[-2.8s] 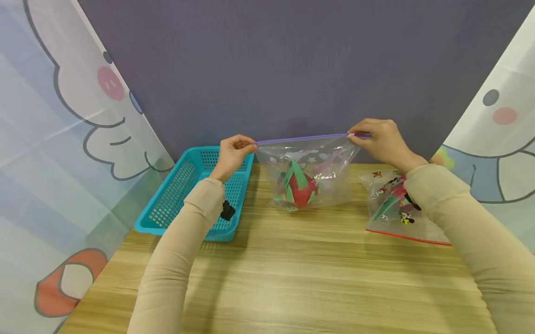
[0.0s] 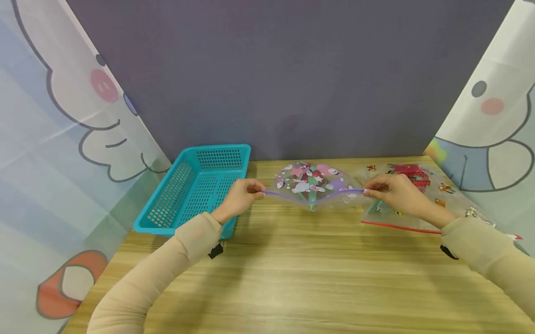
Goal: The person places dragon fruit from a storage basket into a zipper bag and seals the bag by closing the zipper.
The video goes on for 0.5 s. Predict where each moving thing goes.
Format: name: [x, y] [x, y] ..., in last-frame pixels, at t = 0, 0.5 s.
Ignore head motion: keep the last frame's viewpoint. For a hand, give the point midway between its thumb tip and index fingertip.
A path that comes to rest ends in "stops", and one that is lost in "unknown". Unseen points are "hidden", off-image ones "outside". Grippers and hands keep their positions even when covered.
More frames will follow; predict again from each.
purple-zipper clear bag with dragon fruit: [312, 184] [313, 194]
left hand: [263, 194] [266, 213]
right hand: [369, 193] [369, 220]

